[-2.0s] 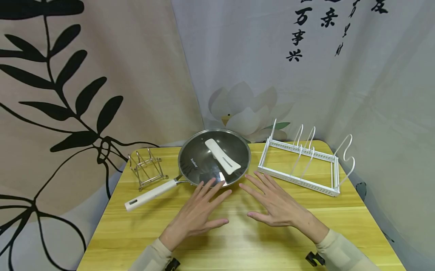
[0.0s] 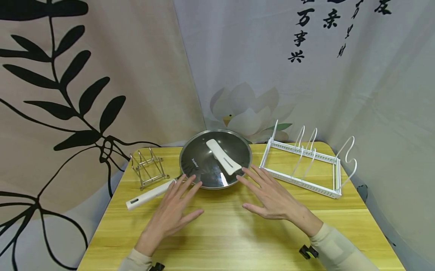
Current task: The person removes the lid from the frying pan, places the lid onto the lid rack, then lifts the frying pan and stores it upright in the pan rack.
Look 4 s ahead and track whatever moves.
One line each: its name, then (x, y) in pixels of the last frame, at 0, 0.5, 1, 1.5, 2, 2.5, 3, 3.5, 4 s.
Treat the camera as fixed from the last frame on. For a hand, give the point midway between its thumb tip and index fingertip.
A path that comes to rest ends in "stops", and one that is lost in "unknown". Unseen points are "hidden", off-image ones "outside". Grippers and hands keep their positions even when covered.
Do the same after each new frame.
left hand: (198, 196) (191, 194) (184, 192) (176, 190) (170, 189) (164, 188) (160, 187) (156, 186) (155, 185)
right hand: (236, 190) (234, 187) (232, 184) (230, 181) (227, 179) (224, 176) (221, 174) (219, 169) (217, 164)

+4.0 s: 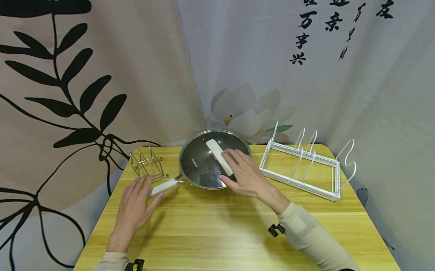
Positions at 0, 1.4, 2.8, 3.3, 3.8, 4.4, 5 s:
left hand: (155, 184) (157, 190) (155, 192) stops
right hand: (217, 165) (215, 158) (215, 155) (216, 156) stops

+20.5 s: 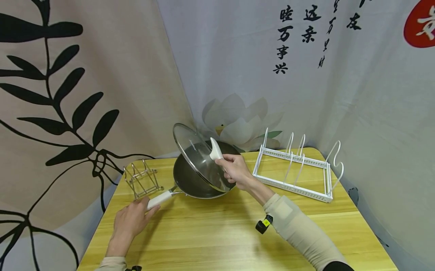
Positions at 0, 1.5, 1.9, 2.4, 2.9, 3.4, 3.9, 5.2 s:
glass lid with white handle: (203, 157) (206, 154) (209, 152) (213, 150) (216, 150) (218, 149) (220, 148) (225, 147)
left hand: (149, 209) (150, 208) (150, 208) (149, 209) (149, 209) (152, 203) (155, 197) (167, 193)
right hand: (211, 160) (215, 158) (218, 157) (222, 155) (225, 156) (227, 156) (229, 156) (235, 157)

